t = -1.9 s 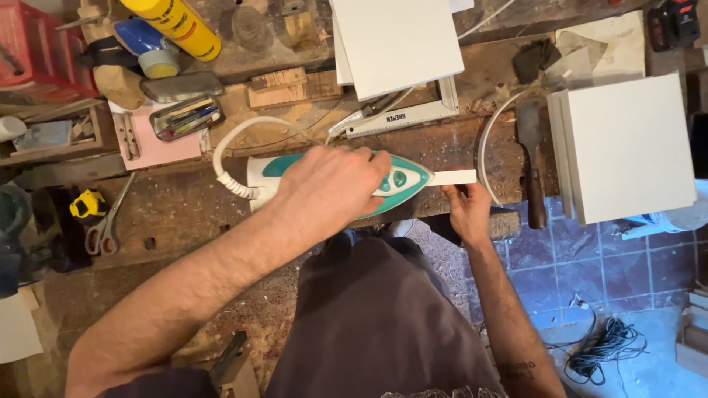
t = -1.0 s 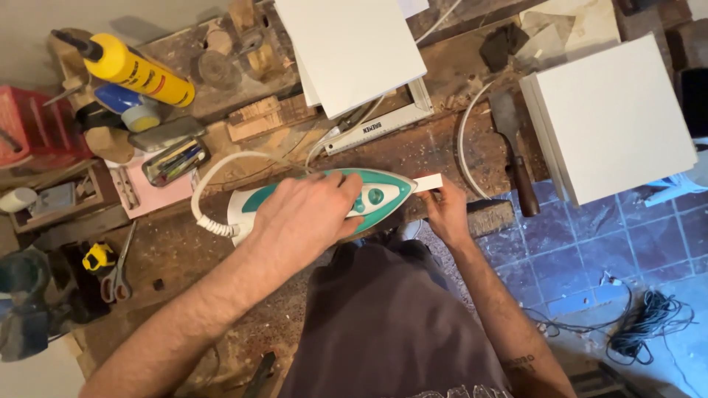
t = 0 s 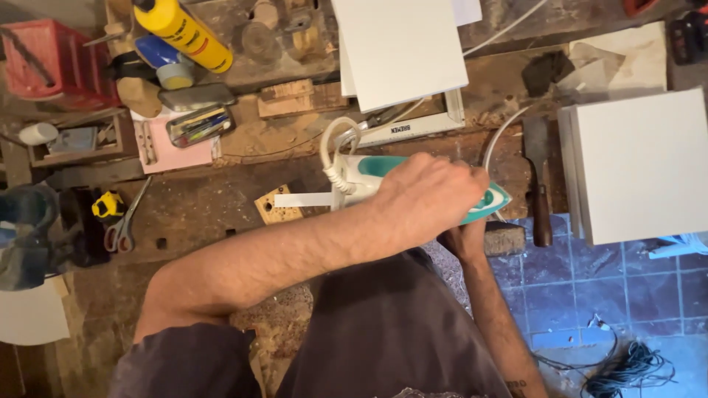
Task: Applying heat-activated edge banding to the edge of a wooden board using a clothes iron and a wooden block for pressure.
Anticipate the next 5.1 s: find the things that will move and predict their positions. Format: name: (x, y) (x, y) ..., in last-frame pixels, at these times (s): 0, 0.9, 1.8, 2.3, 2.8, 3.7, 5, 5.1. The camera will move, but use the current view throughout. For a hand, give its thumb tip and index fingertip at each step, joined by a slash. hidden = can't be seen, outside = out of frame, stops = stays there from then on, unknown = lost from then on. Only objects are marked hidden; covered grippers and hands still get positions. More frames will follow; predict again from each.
teal and white clothes iron: (418, 191) (279, 200) (422, 186) (311, 201) (278, 204) (417, 179) (192, 186) (183, 192)
white laminated board: (321, 200) (388, 197) (318, 202) (416, 195) (395, 195) (315, 208) (387, 194) (385, 194)
left hand: (453, 200)/(465, 185) (301, 216)/(298, 193) (461, 194)/(467, 185) (333, 223)/(336, 188) (296, 221)/(298, 188) (454, 180)/(462, 170) (168, 200)/(157, 179) (161, 202)/(152, 184)
right hand: (440, 202)/(445, 197) (437, 194)/(439, 184) (434, 198)/(435, 191) (436, 189)/(438, 183) (435, 190)/(437, 184) (449, 195)/(448, 192) (427, 196)/(430, 183) (416, 200)/(425, 181)

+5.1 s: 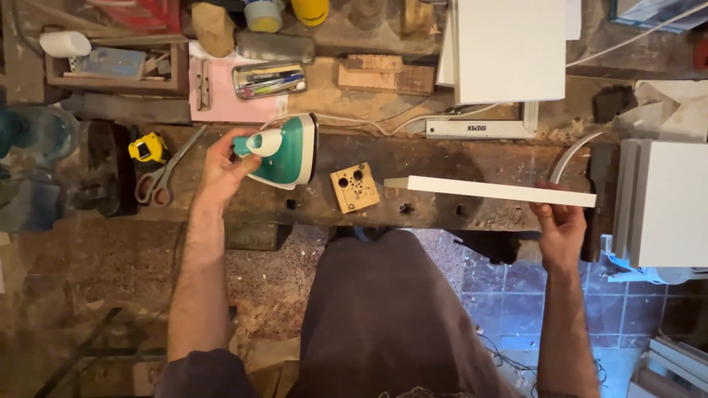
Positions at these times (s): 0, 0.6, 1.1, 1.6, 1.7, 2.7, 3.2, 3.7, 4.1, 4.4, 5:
teal and white clothes iron: (279, 151) (252, 159) stops
white laminated board: (501, 191) (499, 190) (499, 190) (499, 190) (499, 190) (501, 195) (464, 189) (494, 198) (488, 190) (523, 194) (475, 193)
wooden block with drilled holes: (354, 188) (354, 188) (354, 188) (354, 188) (359, 185) (468, 189) (604, 201) (371, 195) (429, 182) (546, 201) (637, 212)
left hand: (264, 158)/(256, 137) (217, 170)/(221, 148) (218, 198)/(215, 192) (375, 217)/(355, 155) (372, 209)/(356, 155) (485, 229)/(514, 157) (615, 229)/(650, 174) (394, 237)/(387, 166) (438, 223)/(460, 150) (547, 234)/(585, 167) (620, 238)/(668, 177)
right hand: (542, 203)/(550, 186) (532, 238)/(531, 235) (476, 291)/(470, 295) (483, 286)/(485, 286) (488, 283)/(491, 283) (550, 198)/(561, 190) (555, 206)/(568, 195) (554, 199)/(563, 193) stops

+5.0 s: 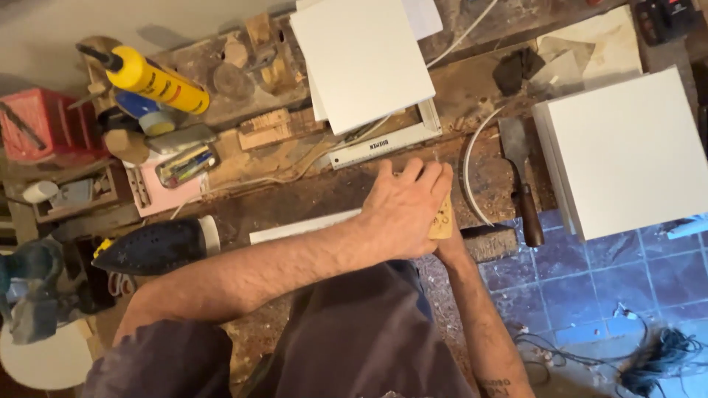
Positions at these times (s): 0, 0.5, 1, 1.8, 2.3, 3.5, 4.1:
white laminated board: (337, 220) (355, 210) (362, 210) (349, 210) (372, 198) (354, 213) (350, 212)
wooden block with drilled holes: (436, 210) (214, 268) (249, 241) (443, 214) (244, 268) (251, 243) (251, 243)
left hand: (427, 241)/(444, 169) (212, 286)/(198, 237) (250, 284)/(235, 212) (429, 244)/(436, 181) (233, 296)/(217, 254) (282, 204)/(279, 187) (285, 197)/(278, 183)
right hand: (401, 205)/(412, 195) (399, 206)/(410, 197) (397, 208)/(409, 198) (413, 205)/(416, 199) (410, 206)/(415, 194) (342, 190)/(348, 167) (334, 187)/(348, 164)

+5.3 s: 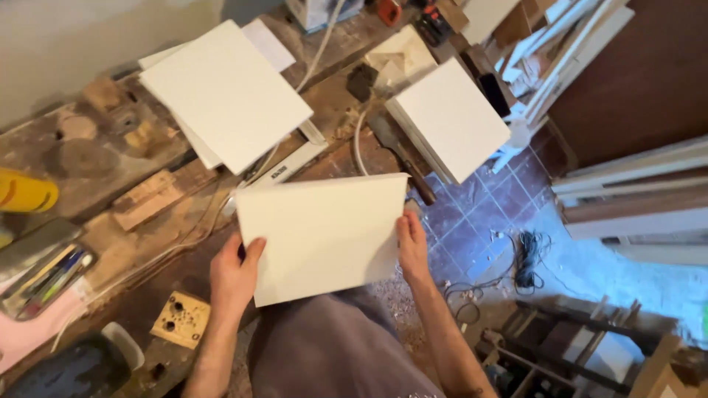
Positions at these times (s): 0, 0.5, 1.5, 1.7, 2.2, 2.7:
white laminated board: (324, 237) (450, 154) (469, 107) (469, 115) stops
white laminated board: (227, 96) (227, 96) (227, 96) (227, 96) (243, 105) (245, 106)
left hand: (262, 240)/(248, 237) (435, 105)/(422, 85) (448, 71)/(432, 49) (334, 87)/(330, 70) (278, 144)/(278, 113) (276, 157)/(277, 122)
right hand: (407, 217)/(396, 214) (506, 172)/(507, 172) (497, 141)/(507, 139) (501, 127)/(519, 115) (430, 147)/(429, 135) (423, 178)/(419, 168)

